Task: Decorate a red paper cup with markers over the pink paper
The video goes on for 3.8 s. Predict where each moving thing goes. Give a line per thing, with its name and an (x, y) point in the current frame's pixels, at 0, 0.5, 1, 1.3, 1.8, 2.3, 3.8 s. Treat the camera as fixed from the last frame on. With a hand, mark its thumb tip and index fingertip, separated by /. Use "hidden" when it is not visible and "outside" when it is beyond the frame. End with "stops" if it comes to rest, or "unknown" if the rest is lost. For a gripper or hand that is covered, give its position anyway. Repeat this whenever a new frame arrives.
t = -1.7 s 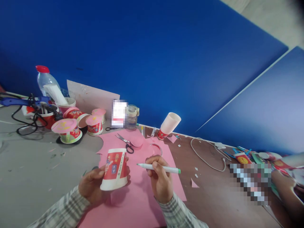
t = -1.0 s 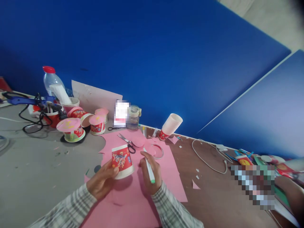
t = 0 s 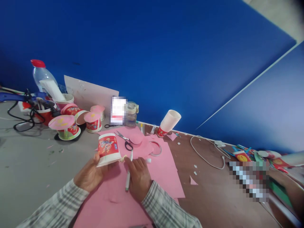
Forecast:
red printed paper cup: (109, 149) (110, 149) (112, 150) (112, 149) (114, 152) hidden (116, 152)
white marker with green end: (129, 172) (131, 169) (126, 173) (125, 175) (131, 170) (136, 174) (136, 199)
left hand: (96, 155)/(106, 151) (98, 154)/(110, 149) (108, 156)/(112, 147) (110, 156)/(112, 146) (115, 161)/(115, 148) unknown
right hand: (129, 169)/(124, 158) (132, 168)/(127, 156) (129, 170)/(120, 160) (126, 171)/(118, 167) (132, 165)/(126, 161) (135, 167)/(132, 161) (135, 205)/(123, 187)

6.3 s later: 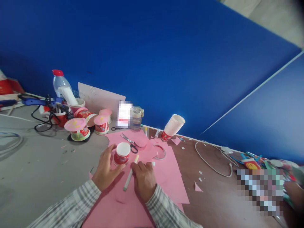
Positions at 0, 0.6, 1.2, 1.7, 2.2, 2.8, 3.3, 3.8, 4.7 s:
white marker with yellow end: (148, 132) (148, 132) (148, 132) (145, 131) (151, 125) (139, 194) (141, 188) (148, 201) (155, 167)
left hand: (124, 164)/(117, 144) (120, 158)/(120, 145) (121, 161)/(125, 153) (120, 160)/(125, 153) (123, 162)/(126, 154) (126, 167)/(126, 150) (121, 171)/(120, 150) (110, 175)/(116, 172) unknown
right hand: (136, 171)/(131, 167) (139, 165)/(135, 160) (159, 146)/(156, 145) (146, 126)/(146, 124) (151, 117)/(151, 116) (139, 188)/(130, 178) (136, 179)/(128, 183) (143, 206)/(136, 212) (159, 162)/(147, 159)

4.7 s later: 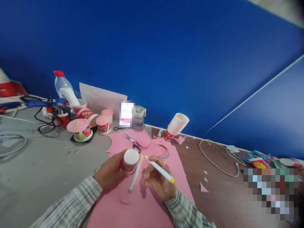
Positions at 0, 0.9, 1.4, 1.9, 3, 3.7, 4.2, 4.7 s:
white marker with yellow end: (160, 169) (155, 172) (166, 177) (149, 174) (147, 171) (148, 170) (149, 170) (148, 175)
right hand: (163, 163)/(151, 160) (145, 169)/(150, 158) (165, 176)/(153, 159) (143, 171)/(140, 159) (141, 168)/(137, 158) (142, 166)/(138, 157) (144, 166)/(140, 157) (141, 169)/(137, 163)

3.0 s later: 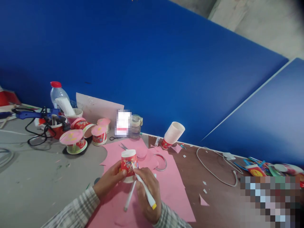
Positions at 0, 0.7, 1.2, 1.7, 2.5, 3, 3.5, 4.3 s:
white marker with yellow end: (144, 187) (145, 186) (146, 185) (145, 191) (145, 192) (149, 184) (143, 193) (146, 189)
right hand: (138, 182)/(134, 171) (139, 181)/(135, 171) (141, 180)/(136, 170) (138, 184)/(133, 178) (137, 185)/(133, 178) (142, 177)/(139, 168) (136, 187)/(131, 180) (139, 182)/(134, 175)

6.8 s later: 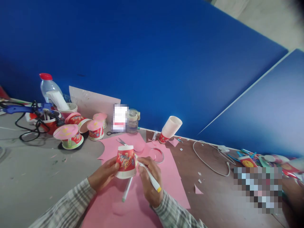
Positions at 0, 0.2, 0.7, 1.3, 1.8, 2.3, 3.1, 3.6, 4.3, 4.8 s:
red printed paper cup: (126, 161) (125, 159) (124, 157) (123, 155) stops
white marker with yellow end: (149, 175) (149, 178) (146, 178) (143, 187) (145, 179) (142, 188) (140, 190) (145, 181) (148, 181) (144, 185)
left hand: (119, 165)/(128, 156) (119, 162)/(127, 154) (118, 161)/(126, 154) (118, 159)/(126, 153) stops
right hand: (142, 166)/(138, 161) (141, 168)/(137, 162) (139, 169)/(135, 163) (135, 178)/(131, 172) (138, 171)/(135, 165) (135, 180)/(131, 173) (133, 182)/(129, 176) (140, 172)/(135, 166) (142, 172)/(137, 167) (138, 177)/(133, 171)

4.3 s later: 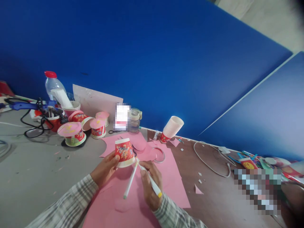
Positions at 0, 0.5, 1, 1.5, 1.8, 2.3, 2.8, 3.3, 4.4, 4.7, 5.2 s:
white marker with yellow end: (150, 179) (146, 183) (151, 182) (150, 179) (147, 184) (152, 179) (154, 175) (152, 172) (150, 174) (152, 175) (149, 175)
right hand: (144, 170)/(139, 165) (140, 175)/(135, 169) (143, 173)/(139, 167) (144, 169)/(139, 166) (141, 176)/(135, 172) (145, 173)/(142, 164) (148, 169)/(142, 161) (146, 167)/(143, 161) (144, 168)/(141, 163) (145, 170)/(142, 163) (142, 170)/(139, 164)

